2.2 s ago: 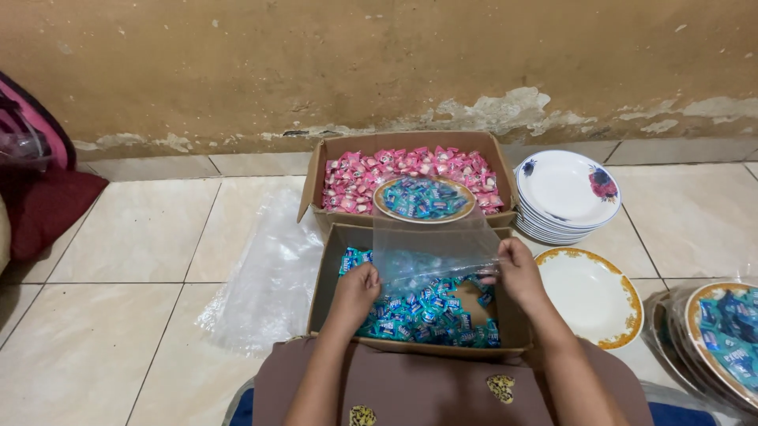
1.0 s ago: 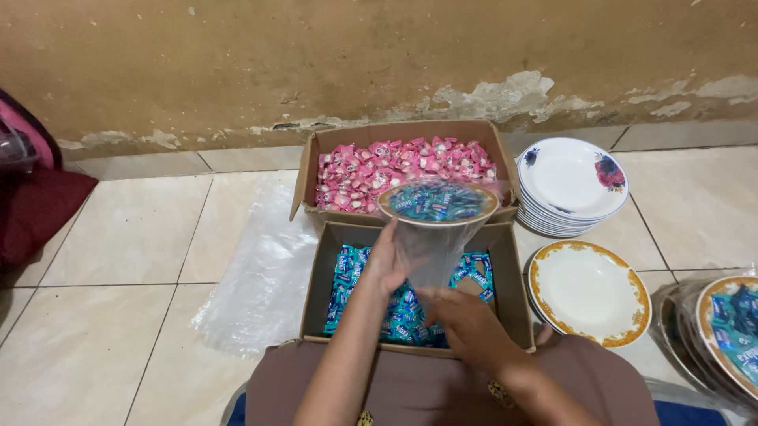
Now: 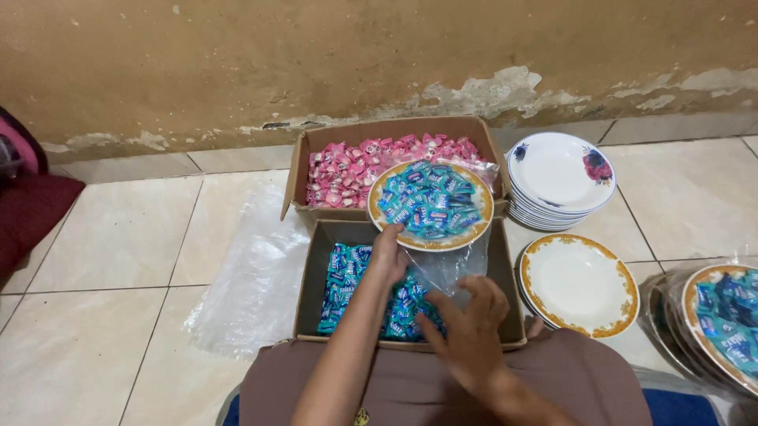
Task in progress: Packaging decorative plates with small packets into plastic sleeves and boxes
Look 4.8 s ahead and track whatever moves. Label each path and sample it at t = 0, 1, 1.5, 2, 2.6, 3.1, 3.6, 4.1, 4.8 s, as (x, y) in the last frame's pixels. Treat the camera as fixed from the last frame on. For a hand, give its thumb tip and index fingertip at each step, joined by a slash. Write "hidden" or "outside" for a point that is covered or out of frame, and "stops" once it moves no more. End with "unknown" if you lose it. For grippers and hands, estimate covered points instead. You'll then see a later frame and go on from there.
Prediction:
gold-rimmed plate filled with blue candies: (431, 206) (447, 222) (447, 236) (453, 216) (616, 256) (663, 282) outside stops
clear plastic sleeve: (436, 231) (447, 223) (447, 235) (459, 215) (629, 253) (675, 280) outside stops
white plate with gold rim: (579, 285) (579, 285) (579, 285) (579, 285) (579, 285) (579, 285) (653, 286) (639, 280) (452, 274)
left hand: (401, 226)/(406, 222) (426, 241)/(433, 247) (423, 262)/(429, 266) (422, 257)/(413, 242) (578, 271)/(559, 251) (606, 281)/(593, 277) (556, 266)/(536, 263) (540, 272)/(524, 254) (391, 268)/(389, 256)
right hand: (421, 311)/(431, 298) (481, 237)/(478, 225) (479, 261)/(482, 239) (487, 253)/(490, 225) (670, 290)/(686, 271) (737, 314)/outside (622, 331)/(630, 322) (619, 299)/(622, 307) (483, 266)/(502, 244)

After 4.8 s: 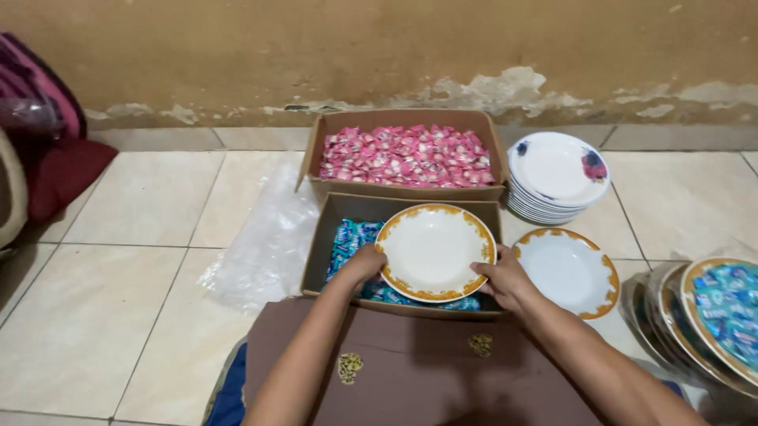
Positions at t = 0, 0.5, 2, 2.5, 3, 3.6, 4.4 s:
white plate with gold rim: (436, 252) (403, 280) (411, 289) (411, 289) (416, 292) (460, 326) (452, 221)
clear plastic sleeve: (270, 240) (270, 240) (299, 167) (411, 161) (403, 180) (410, 191) (416, 181)
left hand: (387, 259)/(386, 251) (383, 286)/(373, 289) (205, 238)/(216, 203) (355, 236)/(342, 206) (368, 241)/(352, 217) (364, 235)/(353, 221) (414, 263)/(402, 233)
right hand: (470, 262)/(489, 246) (437, 295)/(442, 278) (336, 250)/(329, 236) (472, 194)/(458, 196) (442, 270)/(452, 267) (479, 272)/(484, 239) (492, 224)/(498, 225)

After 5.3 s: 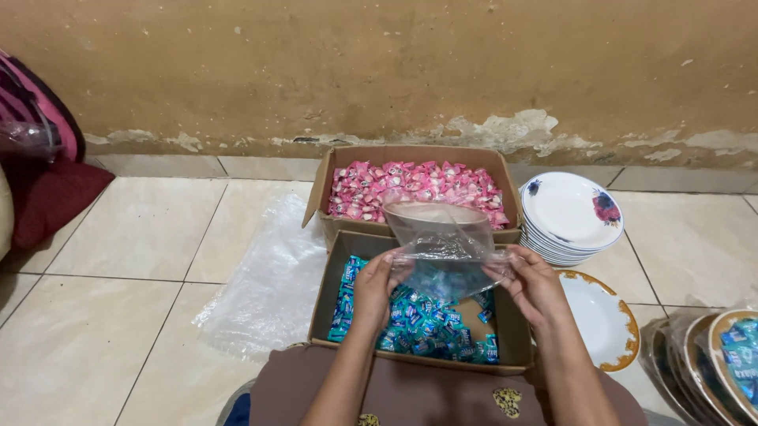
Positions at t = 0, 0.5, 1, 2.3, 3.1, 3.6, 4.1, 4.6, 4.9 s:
left hand: (390, 258)/(401, 247) (376, 244)/(376, 233) (409, 272)/(405, 256) (379, 246)/(380, 238) (386, 270)/(392, 254) (386, 247)/(379, 231) (411, 253)/(383, 230) (384, 243)/(389, 243) (388, 247)/(381, 241)
right hand: (511, 258)/(508, 247) (517, 240)/(516, 232) (503, 264)/(514, 247) (499, 242)/(494, 236) (497, 261)/(503, 246) (501, 246)/(499, 231) (508, 235)/(508, 224) (490, 247)/(497, 237) (504, 245)/(501, 236)

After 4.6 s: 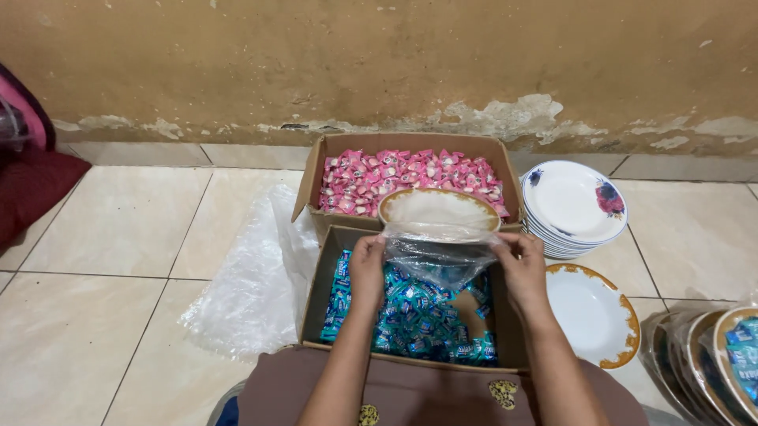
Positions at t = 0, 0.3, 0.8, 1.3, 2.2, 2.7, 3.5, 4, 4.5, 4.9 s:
white plate with gold rim: (439, 213) (439, 219) (442, 224) (456, 213) (439, 206) stops
clear plastic sleeve: (439, 237) (442, 240) (443, 231) (455, 217) (438, 207) stops
blue candy packet: hidden hidden hidden hidden hidden (447, 285) (450, 202) (428, 198) stops
left hand: (380, 240)/(385, 240) (384, 244)/(377, 237) (413, 236)/(379, 213) (439, 187)/(443, 180) (404, 341)/(406, 335) (408, 281)/(406, 276) (415, 279)/(411, 277) (413, 280)/(418, 275) (414, 279)/(407, 274) (409, 286)/(411, 277)
right hand: (493, 244)/(500, 233) (508, 242)/(505, 233) (505, 226)/(491, 241) (503, 226)/(498, 227) (435, 366)/(424, 335) (442, 290)/(441, 280) (455, 205)/(445, 198) (460, 267)/(456, 260) (433, 317)/(424, 322) (441, 334)/(435, 333)

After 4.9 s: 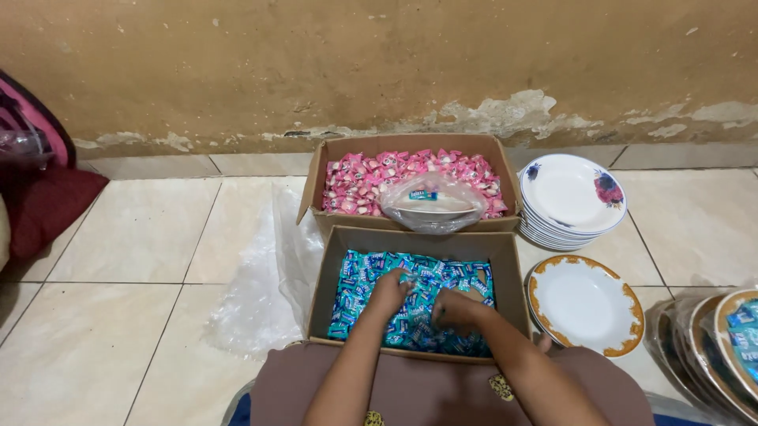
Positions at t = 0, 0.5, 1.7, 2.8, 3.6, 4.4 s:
blue candy packet: (405, 280) (431, 192) (423, 195) hidden hidden hidden
left hand: (408, 283)/(410, 273) (433, 199)/(435, 185) (408, 279)/(405, 276) (399, 318)/(394, 307) (409, 286)/(402, 279) (436, 179)/(429, 182)
right hand: (441, 328)/(435, 327) (433, 329)/(429, 325) (438, 279)/(435, 269) (448, 259)/(440, 245) (446, 313)/(439, 312) (446, 312)/(439, 304)

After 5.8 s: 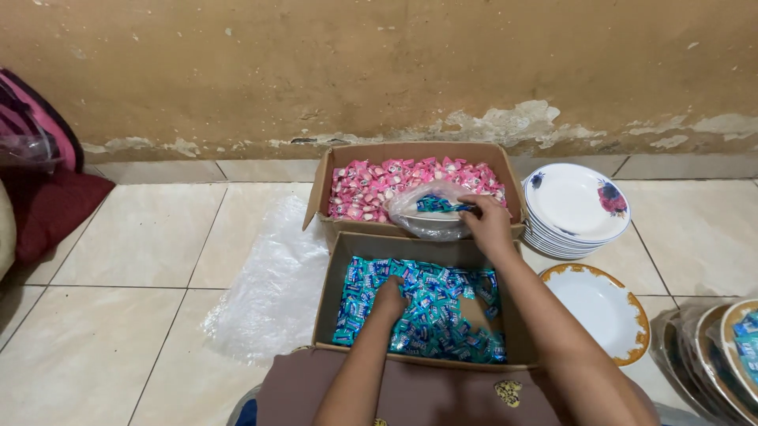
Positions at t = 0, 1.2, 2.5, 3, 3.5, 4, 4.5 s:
left hand: (408, 302)/(403, 283) (404, 281)/(403, 270) (404, 331)/(399, 306) (404, 300)/(410, 294) (410, 321)/(412, 312) (406, 318)/(410, 314) (402, 292)/(408, 285)
right hand: (462, 214)/(459, 198) (433, 317)/(428, 305) (439, 307)/(433, 297) (442, 296)/(432, 284) (435, 293)/(427, 284) (446, 219)/(441, 213) (440, 360)/(422, 339)

